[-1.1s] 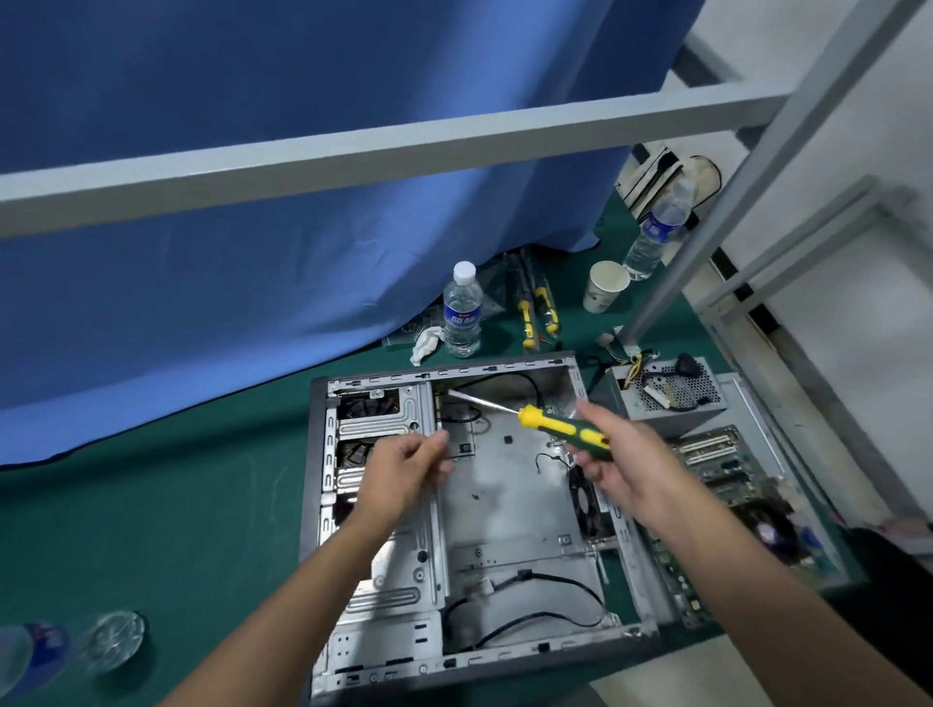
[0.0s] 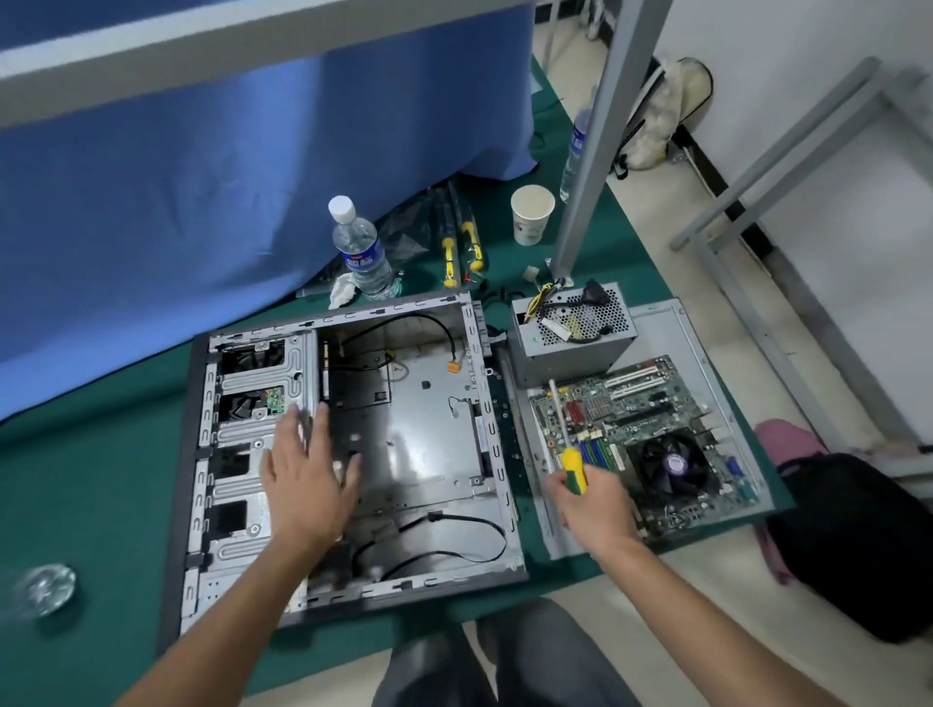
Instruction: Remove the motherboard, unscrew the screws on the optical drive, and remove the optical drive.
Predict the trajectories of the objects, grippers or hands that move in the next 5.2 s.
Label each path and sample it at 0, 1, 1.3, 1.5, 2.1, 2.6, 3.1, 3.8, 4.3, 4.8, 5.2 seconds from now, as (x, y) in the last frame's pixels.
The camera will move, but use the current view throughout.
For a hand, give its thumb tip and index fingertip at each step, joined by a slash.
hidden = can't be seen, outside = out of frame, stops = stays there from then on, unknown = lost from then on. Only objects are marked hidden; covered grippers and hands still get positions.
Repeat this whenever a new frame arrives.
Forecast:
yellow and green screwdriver: (570, 455) (563, 436) (421, 386) (302, 385) (255, 348) (249, 345) (251, 346) (211, 340) (256, 314) (426, 357) (494, 377)
black hard drive with green circuit board: (262, 402) (262, 402) (262, 402) (262, 402) (283, 396) (336, 367) (372, 372) (317, 395) (337, 435) (507, 364) (591, 387)
left hand: (358, 456)/(326, 411) (358, 463)/(340, 427) (400, 449)/(395, 416) (325, 426)/(316, 440) (261, 369)/(252, 388) (259, 368)/(247, 394) (262, 372)/(252, 392) (285, 396)/(264, 404) (323, 377)/(304, 389) (458, 409)/(450, 410) (517, 420)/(502, 433)
right hand: (550, 475)/(559, 496) (543, 444)/(534, 448) (404, 409)/(413, 395) (318, 367)/(322, 378) (328, 345)/(338, 341) (366, 335)/(381, 331) (427, 336)/(449, 327) (358, 354)/(423, 302) (328, 467)/(340, 339) (496, 389)/(526, 298) (601, 437)/(568, 323)

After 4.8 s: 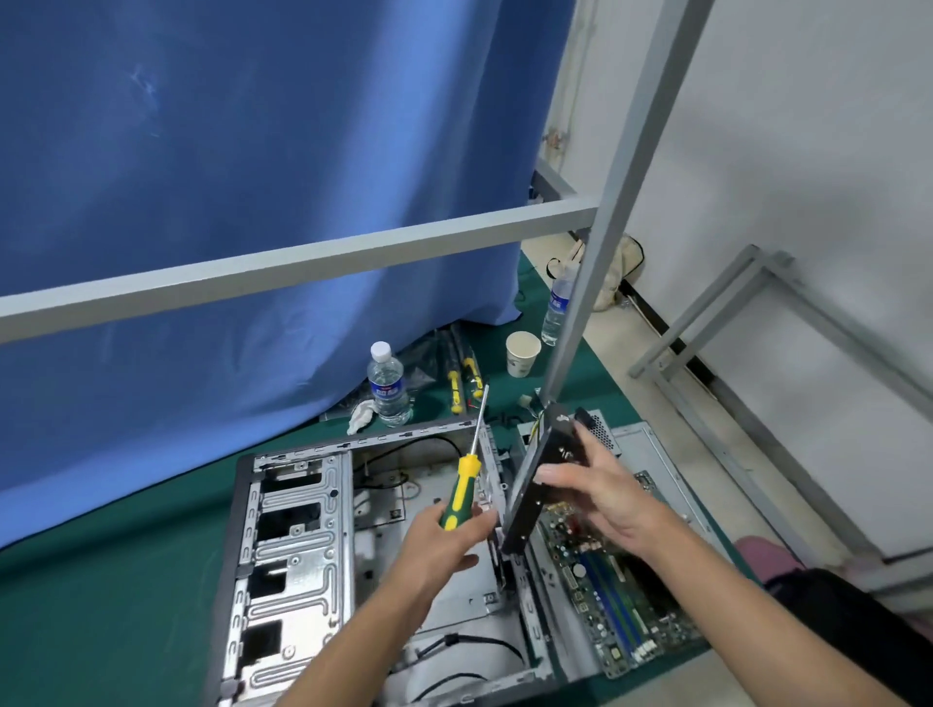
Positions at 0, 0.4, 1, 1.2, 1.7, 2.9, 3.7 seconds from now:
yellow and green screwdriver: (468, 471) (517, 488) (544, 494) (551, 492) (553, 502) (587, 571) (587, 600)
black hard drive with green circuit board: (539, 474) (592, 496) (585, 516) (597, 515) (616, 502) (615, 511) (615, 511)
left hand: (496, 514)/(486, 517) (538, 526)/(525, 539) (563, 530)/(550, 544) (568, 529)/(554, 544) (568, 533)/(554, 555) (543, 657)/(515, 561) (241, 674)/(205, 658)
right hand: (533, 494)/(543, 424) (607, 541)/(571, 442) (605, 550)/(567, 470) (616, 550)/(577, 473) (608, 526)/(600, 496) (576, 576)/(591, 565) (542, 639)/(523, 553)

